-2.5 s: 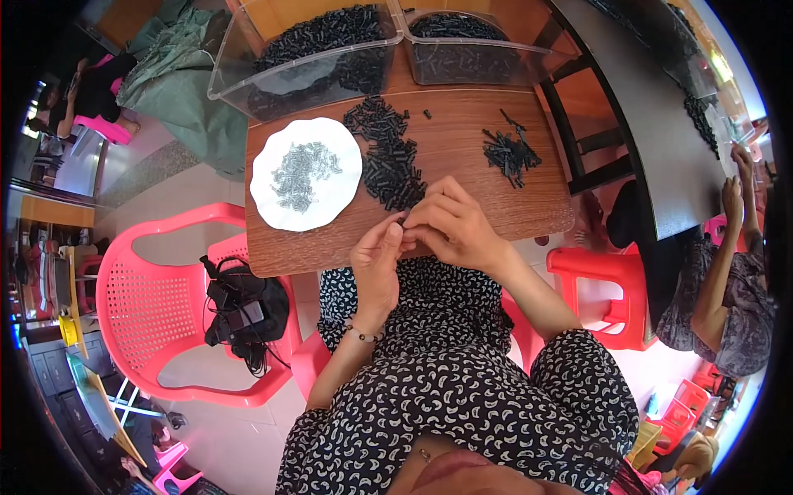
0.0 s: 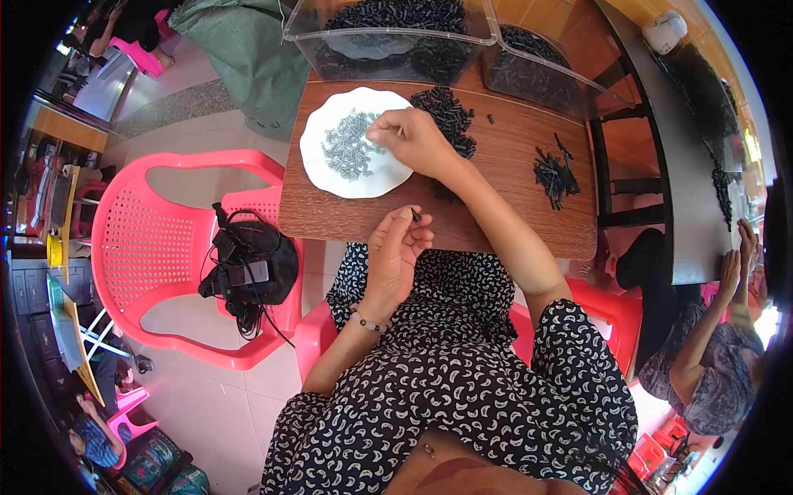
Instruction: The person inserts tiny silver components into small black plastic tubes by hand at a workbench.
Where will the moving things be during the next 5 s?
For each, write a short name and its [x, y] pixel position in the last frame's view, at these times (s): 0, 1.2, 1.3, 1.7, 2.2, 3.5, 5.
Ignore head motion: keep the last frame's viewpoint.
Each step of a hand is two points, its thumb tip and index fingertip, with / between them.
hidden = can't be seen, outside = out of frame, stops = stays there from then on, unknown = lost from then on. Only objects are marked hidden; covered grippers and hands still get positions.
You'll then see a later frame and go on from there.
small black plastic tube: [415, 215] [412, 188] [412, 185] [432, 200] hidden [455, 221] [451, 219]
tiny silver component: [368, 134] hidden hidden [442, 201] [447, 202] hidden hidden
left hand: [403, 212]/[417, 210] [397, 179]/[408, 174] [399, 184]/[413, 179] [419, 201]/[434, 197] unknown
right hand: [372, 139]/[375, 138] [402, 166]/[404, 165] [412, 167]/[413, 167] [450, 199]/[452, 198] [457, 195]/[451, 200] [465, 229]/[469, 218] [484, 231]/[479, 220]

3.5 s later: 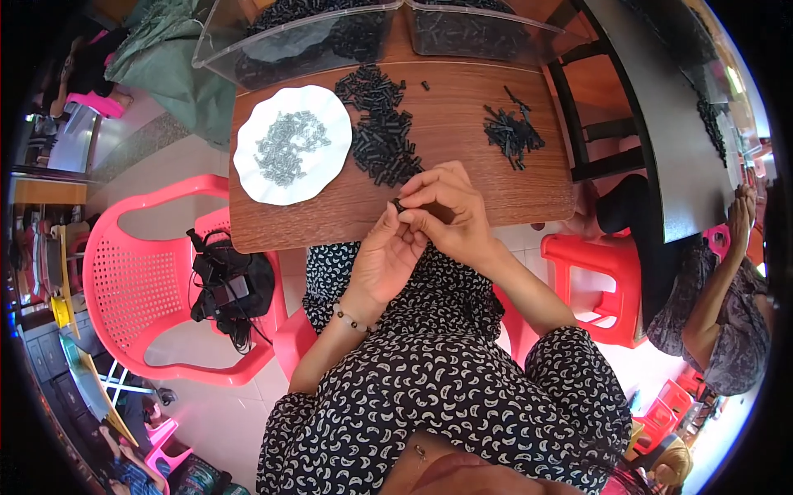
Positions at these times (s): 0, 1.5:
right hand: [408, 213]/[409, 201] [426, 212]/[419, 202]

